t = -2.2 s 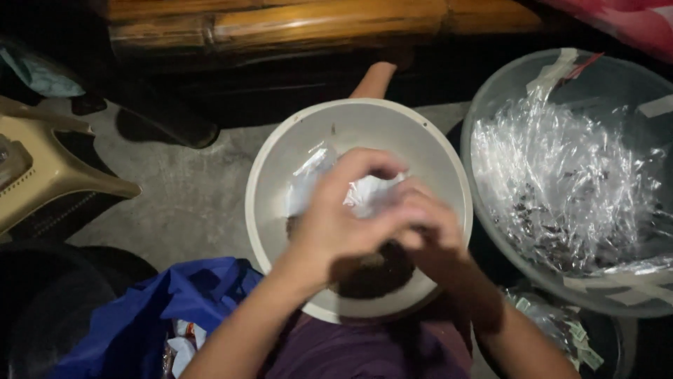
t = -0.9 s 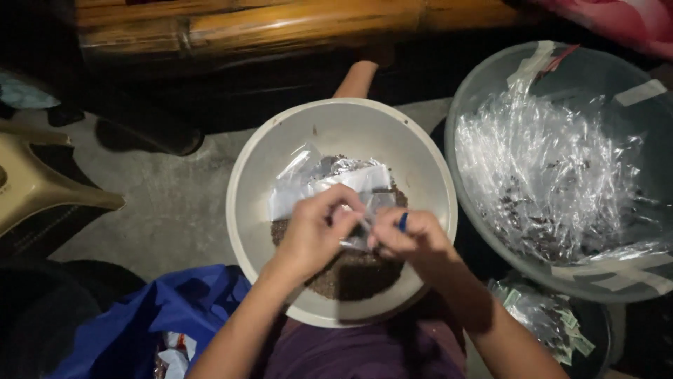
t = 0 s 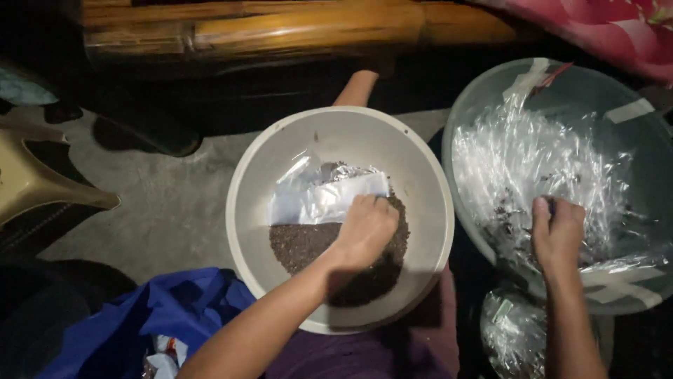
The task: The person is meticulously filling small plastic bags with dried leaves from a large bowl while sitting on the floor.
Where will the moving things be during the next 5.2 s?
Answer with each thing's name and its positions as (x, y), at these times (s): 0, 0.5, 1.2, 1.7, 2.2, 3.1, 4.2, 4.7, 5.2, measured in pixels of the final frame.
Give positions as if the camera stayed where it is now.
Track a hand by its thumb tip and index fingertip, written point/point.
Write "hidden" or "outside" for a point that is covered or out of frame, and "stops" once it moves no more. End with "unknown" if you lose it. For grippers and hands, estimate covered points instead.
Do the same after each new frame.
small blue measuring spoon: hidden hidden (410, 208) hidden hidden hidden hidden (548, 206) (395, 226)
small clear plastic bag: hidden (362, 211) (358, 270) (354, 259) (413, 215) (368, 225) (355, 201) hidden hidden
left hand: (389, 221)/(387, 218) (390, 210)/(395, 202) (385, 266)/(371, 252) (393, 215)/(372, 190) (354, 203)/(357, 210) (364, 227)/(359, 215) (308, 122)/(313, 136) (388, 213)/(388, 211) (380, 193)/(382, 188)
right hand: (541, 203)/(547, 199) (396, 207)/(369, 185) (410, 191)/(398, 206) (391, 239)/(379, 209) (476, 192)/(446, 215) (370, 230)/(370, 223) (385, 232)/(382, 237) (532, 204)/(556, 191) (405, 213)/(397, 203)

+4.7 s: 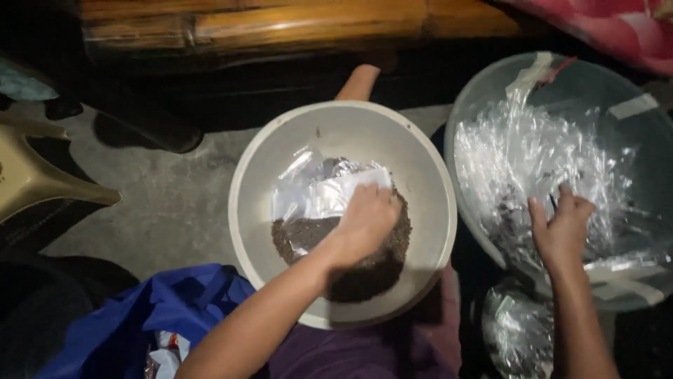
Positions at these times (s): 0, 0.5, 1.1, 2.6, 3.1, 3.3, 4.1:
small blue measuring spoon: (551, 202) (398, 221) hidden (368, 263) (393, 213) (414, 207) hidden
small clear plastic bag: hidden (381, 192) (339, 249) (344, 220) (360, 216) (376, 214) (432, 213)
left hand: (390, 208)/(390, 206) (383, 188)/(385, 182) (346, 208)/(309, 192) (338, 186)/(345, 181) (354, 201)/(362, 198) (373, 227)/(370, 213) (351, 129)/(348, 129)
right hand: (534, 200)/(559, 187) (408, 208)/(400, 198) (358, 231)/(359, 241) (356, 247)/(348, 247) (365, 209)/(369, 208) (381, 210)/(378, 203) (442, 212)/(443, 210)

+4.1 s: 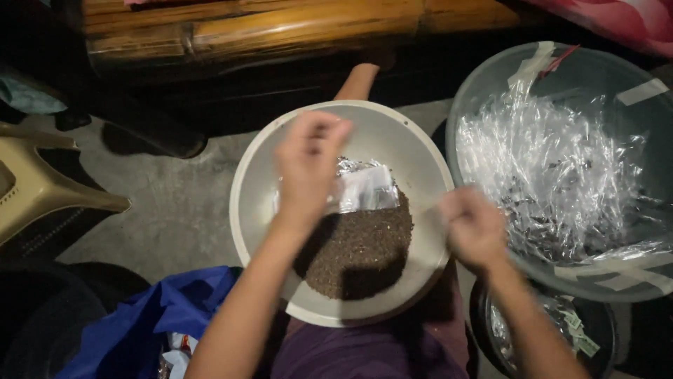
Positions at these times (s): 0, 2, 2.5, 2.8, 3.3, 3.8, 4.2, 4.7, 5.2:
small blue measuring spoon: hidden hidden hidden (406, 190) (409, 203) (436, 208) (457, 211) (482, 215) (454, 209)
small clear plastic bag: hidden (360, 233) (364, 206) (384, 202) (372, 211) (372, 218) (470, 189) hidden hidden
small clear plastic bag: hidden hidden hidden hidden hidden hidden hidden (386, 199) (363, 221)
left hand: (345, 127)/(342, 128) (383, 206)/(362, 178) (336, 185)/(340, 185) (365, 218)/(382, 212) (370, 220)/(362, 207) (353, 185)/(359, 193) (374, 151)/(375, 143) (391, 193)/(394, 185) (357, 224)/(345, 213)
right hand: (444, 207)/(445, 205) (350, 246)/(353, 242) (396, 215)/(390, 215) (391, 198)/(384, 185) (387, 209)/(382, 207) (380, 215)/(373, 209) (478, 199)/(479, 202) (500, 190)/(473, 203) (360, 228)/(354, 212)

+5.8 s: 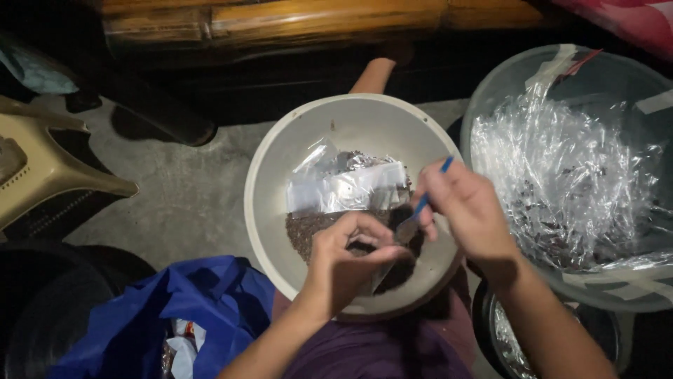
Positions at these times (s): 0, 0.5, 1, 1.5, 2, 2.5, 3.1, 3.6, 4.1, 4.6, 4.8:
small blue measuring spoon: (425, 200) hidden hidden hidden (436, 206) (442, 231) (441, 241) (501, 218) (551, 199) (450, 211) (453, 207)
small clear plastic bag: (379, 268) (390, 211) (425, 188) (404, 198) (408, 227) (403, 227) (403, 199) hidden hidden hidden hidden
left hand: (402, 256)/(389, 238) (402, 184)/(388, 167) (379, 193)/(386, 204) (397, 215)/(395, 209) (400, 203)/(403, 208) (405, 218)/(403, 212) (378, 148)/(379, 155) (397, 167)/(397, 162) (384, 194)/(386, 189) (384, 199)/(391, 194) (384, 186)/(385, 181)
right hand: (427, 183)/(415, 196) (368, 225)/(365, 220) (462, 160)/(457, 173) (428, 214)/(399, 201) (418, 196)/(414, 203) (414, 226)/(411, 235) (415, 220)/(414, 228) (535, 189)/(536, 187) (567, 189)/(535, 194) (458, 201)/(450, 202) (466, 194)/(454, 196)

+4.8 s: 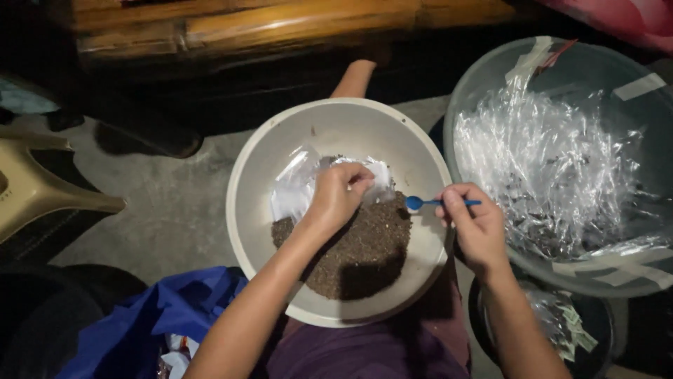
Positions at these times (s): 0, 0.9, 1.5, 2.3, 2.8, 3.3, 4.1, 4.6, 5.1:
small blue measuring spoon: (440, 203) (389, 204) hidden hidden (394, 207) (413, 210) (406, 218) (401, 223) (365, 243)
small clear plastic bag: (376, 184) (357, 251) (382, 216) (350, 226) (368, 213) (380, 214) hidden hidden hidden
small clear plastic bag: hidden hidden hidden hidden hidden hidden hidden (377, 194) (336, 256)
left hand: (372, 186)/(373, 181) (369, 236)/(348, 229) (391, 213)/(373, 182) (348, 189)/(358, 183) (364, 201)/(367, 199) (384, 231)/(381, 206) (381, 203)/(382, 199) (379, 202)/(381, 194) (352, 220)/(312, 198)
right hand: (451, 190)/(440, 193) (380, 208)/(380, 223) (419, 218)/(415, 227) (355, 244)/(351, 243) (376, 200)/(378, 198) (386, 209)/(388, 195) (529, 196)/(550, 184) (411, 207)/(403, 182) (366, 234)/(363, 241)

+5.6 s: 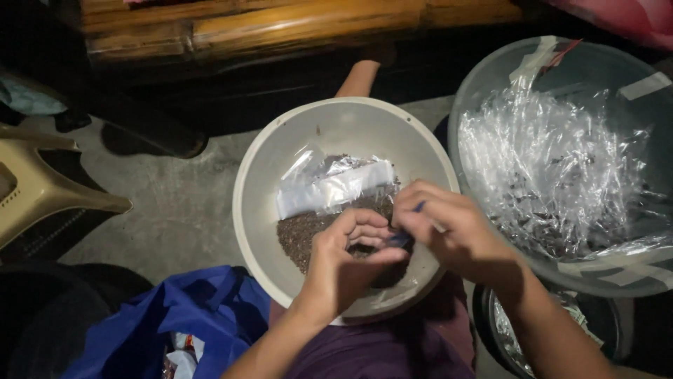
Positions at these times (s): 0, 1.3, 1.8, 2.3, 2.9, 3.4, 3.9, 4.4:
small blue measuring spoon: (408, 225) hidden (426, 216) hidden hidden (481, 227) (491, 220) (501, 238)
small clear plastic bag: (376, 265) (390, 225) (390, 225) (374, 220) (562, 181) hidden hidden hidden
left hand: (401, 258)/(389, 227) (385, 224)/(404, 214) (385, 234)/(376, 222) (358, 192)/(361, 199) (371, 199)/(394, 195) (343, 222)/(347, 211) outside (191, 324)/(186, 327)
right hand: (411, 215)/(406, 224) (413, 185)/(402, 189) (395, 217)/(393, 213) (382, 229)/(381, 233) (566, 182)/(567, 170) (467, 214)/(457, 206) (470, 207)/(463, 204) (482, 223)/(477, 217)

